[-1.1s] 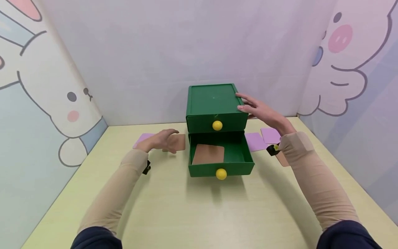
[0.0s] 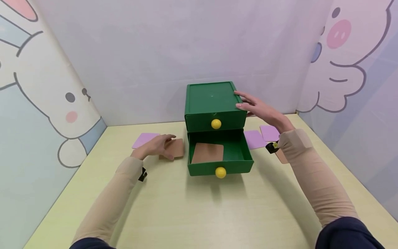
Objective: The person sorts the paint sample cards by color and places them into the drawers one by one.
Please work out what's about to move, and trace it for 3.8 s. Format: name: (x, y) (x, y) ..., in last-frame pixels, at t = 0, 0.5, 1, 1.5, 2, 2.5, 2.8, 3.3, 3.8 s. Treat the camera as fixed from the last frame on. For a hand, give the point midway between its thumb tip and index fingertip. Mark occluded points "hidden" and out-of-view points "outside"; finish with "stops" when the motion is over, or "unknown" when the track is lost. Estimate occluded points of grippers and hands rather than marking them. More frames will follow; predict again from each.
brown paint sample card: (173, 149) (168, 155) (166, 153) (191, 148) (204, 146) (210, 148) (211, 148) (211, 148) (207, 153)
left hand: (174, 149) (168, 156) (167, 155) (192, 152) (204, 151) (209, 153) (211, 154) (211, 153) (193, 111)

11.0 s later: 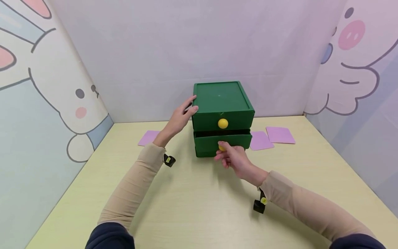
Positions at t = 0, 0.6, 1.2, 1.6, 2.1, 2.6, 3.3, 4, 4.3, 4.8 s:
green drawer with yellow knob: (211, 154) (211, 154) (211, 154) (211, 154) (220, 151) (220, 154) (222, 163) (224, 172) stops
right hand: (218, 149) (218, 145) (217, 147) (220, 159) (216, 158) (216, 164) (217, 178) (219, 193) (219, 195) (229, 183)

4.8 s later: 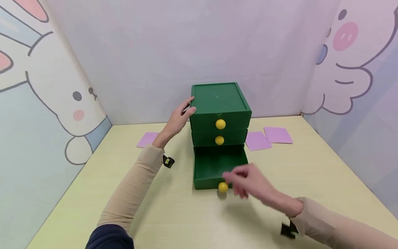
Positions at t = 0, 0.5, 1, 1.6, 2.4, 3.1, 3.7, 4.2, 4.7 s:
purple paint sample card: (278, 135) (278, 135) (274, 134) (271, 130) (260, 144) (243, 160) (229, 161) (229, 167) (229, 167)
right hand: (227, 183) (278, 115) (276, 133) (271, 133) (263, 146) (245, 165) (232, 167) (259, 144) (255, 147)

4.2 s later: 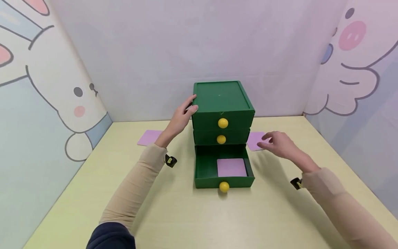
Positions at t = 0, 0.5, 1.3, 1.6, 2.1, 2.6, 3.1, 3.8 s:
purple paint sample card: (257, 141) (256, 139) (260, 141) (267, 142) (268, 154) (240, 159) (220, 161) (215, 168)
right hand: (261, 144) (257, 147) (263, 146) (273, 147) (272, 159) (245, 164) (225, 166) (223, 151)

